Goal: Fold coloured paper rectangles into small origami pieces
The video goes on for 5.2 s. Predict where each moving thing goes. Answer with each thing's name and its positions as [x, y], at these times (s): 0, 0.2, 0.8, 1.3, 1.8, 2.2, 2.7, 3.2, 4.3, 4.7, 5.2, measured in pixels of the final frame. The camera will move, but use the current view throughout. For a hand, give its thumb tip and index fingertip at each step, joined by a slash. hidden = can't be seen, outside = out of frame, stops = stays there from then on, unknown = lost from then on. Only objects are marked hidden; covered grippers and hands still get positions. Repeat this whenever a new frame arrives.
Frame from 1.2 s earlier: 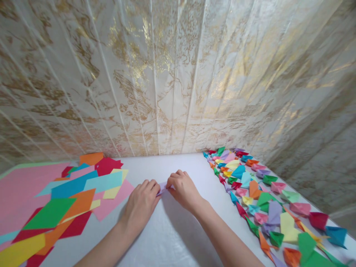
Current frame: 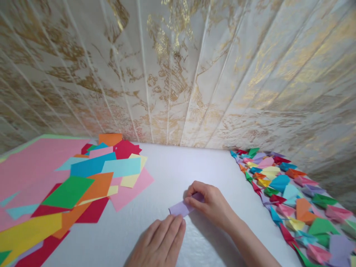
lavender paper rectangle: [185, 206] [185, 207] [188, 219] [177, 218] [174, 213] [174, 208] [179, 210] [180, 210] [182, 208] [183, 209] [188, 208]
left hand: [178, 246]/[184, 225] [177, 244]/[191, 227] [164, 241]/[187, 216] [153, 246]/[176, 211] [168, 225]/[174, 218] [164, 225]/[174, 209] [169, 249]/[178, 222] [177, 260]/[178, 223] [171, 262]/[180, 223] [170, 266]/[182, 222] [165, 255]/[178, 223]
right hand: [188, 200]/[188, 202] [188, 201]/[188, 204] [204, 190]/[192, 199] [183, 235]/[173, 216] [183, 227]/[177, 217] [186, 210]/[182, 216] [184, 205]/[185, 208] [184, 203]/[185, 207] [184, 209]/[181, 202] [184, 212]/[181, 200] [214, 212]/[205, 194]

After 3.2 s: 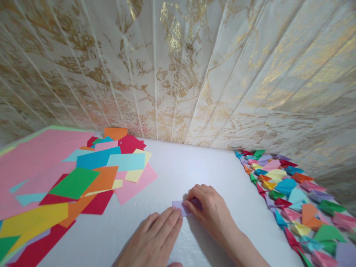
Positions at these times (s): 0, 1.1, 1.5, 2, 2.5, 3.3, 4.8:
lavender paper rectangle: [184, 207] [186, 206] [187, 206] [191, 206] [190, 206] [184, 207] [182, 211]
left hand: [179, 256]/[181, 220] [174, 258]/[184, 220] [173, 261]/[185, 219] [168, 251]/[181, 220] [166, 248]/[183, 218] [164, 253]/[184, 223] [175, 248]/[176, 220]
right hand: [187, 201]/[188, 205] [188, 206]/[185, 200] [188, 210]/[185, 198] [217, 212]/[209, 193] [206, 213]/[197, 200] [191, 209]/[184, 196] [188, 213]/[186, 219]

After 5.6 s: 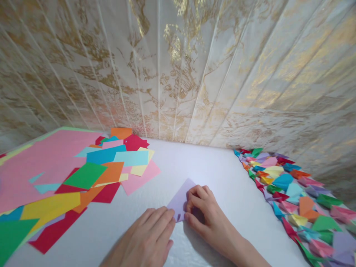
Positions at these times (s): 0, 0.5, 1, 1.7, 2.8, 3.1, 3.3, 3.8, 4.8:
lavender paper rectangle: [183, 200] [183, 199] [183, 199] [182, 198] [168, 199] [171, 198] [172, 198] [176, 198] [177, 197]
left hand: [170, 232]/[177, 221] [170, 235]/[178, 224] [168, 234]/[181, 224] [170, 234]/[182, 222] [180, 247]/[190, 219] [172, 237]/[184, 218] [171, 233]/[181, 223] [173, 209]/[175, 219] [171, 206]/[174, 212]
right hand: [187, 214]/[187, 216] [185, 214]/[187, 218] [184, 213]/[187, 217] [186, 211]/[186, 211] [193, 209]/[186, 206] [190, 217]/[184, 209] [189, 217]/[181, 218] [191, 216]/[182, 222] [193, 220]/[179, 227]

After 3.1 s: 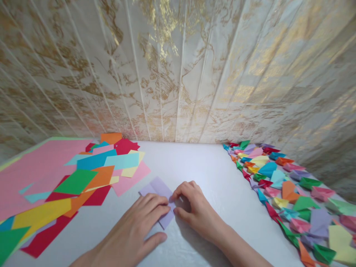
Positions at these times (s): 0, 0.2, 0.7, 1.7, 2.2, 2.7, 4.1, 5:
left hand: [162, 231]/[172, 212] [161, 227]/[169, 217] [162, 205]/[164, 214] [161, 203]/[164, 208] [162, 206]/[163, 211] [158, 213]/[164, 217] [153, 204]/[153, 211] [149, 210]/[156, 205]
right hand: [180, 211]/[172, 204] [179, 211]/[169, 213] [180, 210]/[169, 216] [180, 213]/[167, 221] [176, 213]/[169, 223] [184, 218]/[167, 225] [166, 203]/[171, 204] [184, 199]/[168, 192]

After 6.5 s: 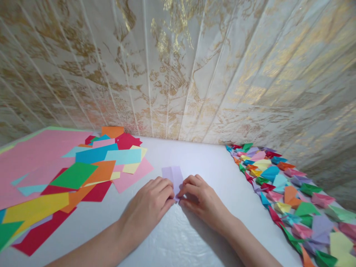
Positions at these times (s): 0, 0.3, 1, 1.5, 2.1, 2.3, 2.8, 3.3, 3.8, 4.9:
lavender paper rectangle: [174, 180] [174, 179] [174, 179] [175, 178] [174, 181] [175, 180] [176, 179] [180, 183] [192, 202] [176, 188]
left hand: [172, 198]/[172, 202] [169, 195]/[170, 200] [171, 191]/[171, 197] [172, 194]/[174, 194] [169, 193]/[174, 195] [170, 194]/[176, 194] [173, 189]/[174, 198] [178, 198]/[182, 208] [175, 193]/[177, 193] [166, 212]/[173, 210]
right hand: [184, 202]/[178, 200] [180, 193]/[179, 195] [179, 193]/[180, 195] [178, 192]/[181, 193] [188, 193]/[180, 188] [193, 195]/[179, 189] [182, 194]/[179, 193] [199, 182]/[191, 179] [191, 185]/[190, 181] [176, 203]/[176, 207]

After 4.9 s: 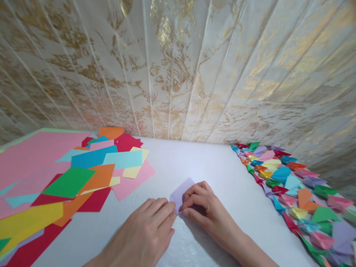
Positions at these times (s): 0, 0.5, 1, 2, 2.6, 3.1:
lavender paper rectangle: [181, 194] [180, 194] [181, 195] [182, 196] [184, 196] [161, 194]
left hand: [171, 223]/[179, 220] [171, 222]/[182, 216] [174, 222]/[181, 215] [173, 224]/[181, 220] [174, 226]/[183, 215] [176, 235]/[179, 212]
right hand: [182, 212]/[182, 217] [184, 204]/[187, 209] [185, 202]/[188, 207] [189, 201]/[191, 205] [194, 206]/[188, 200] [200, 208]/[185, 208]

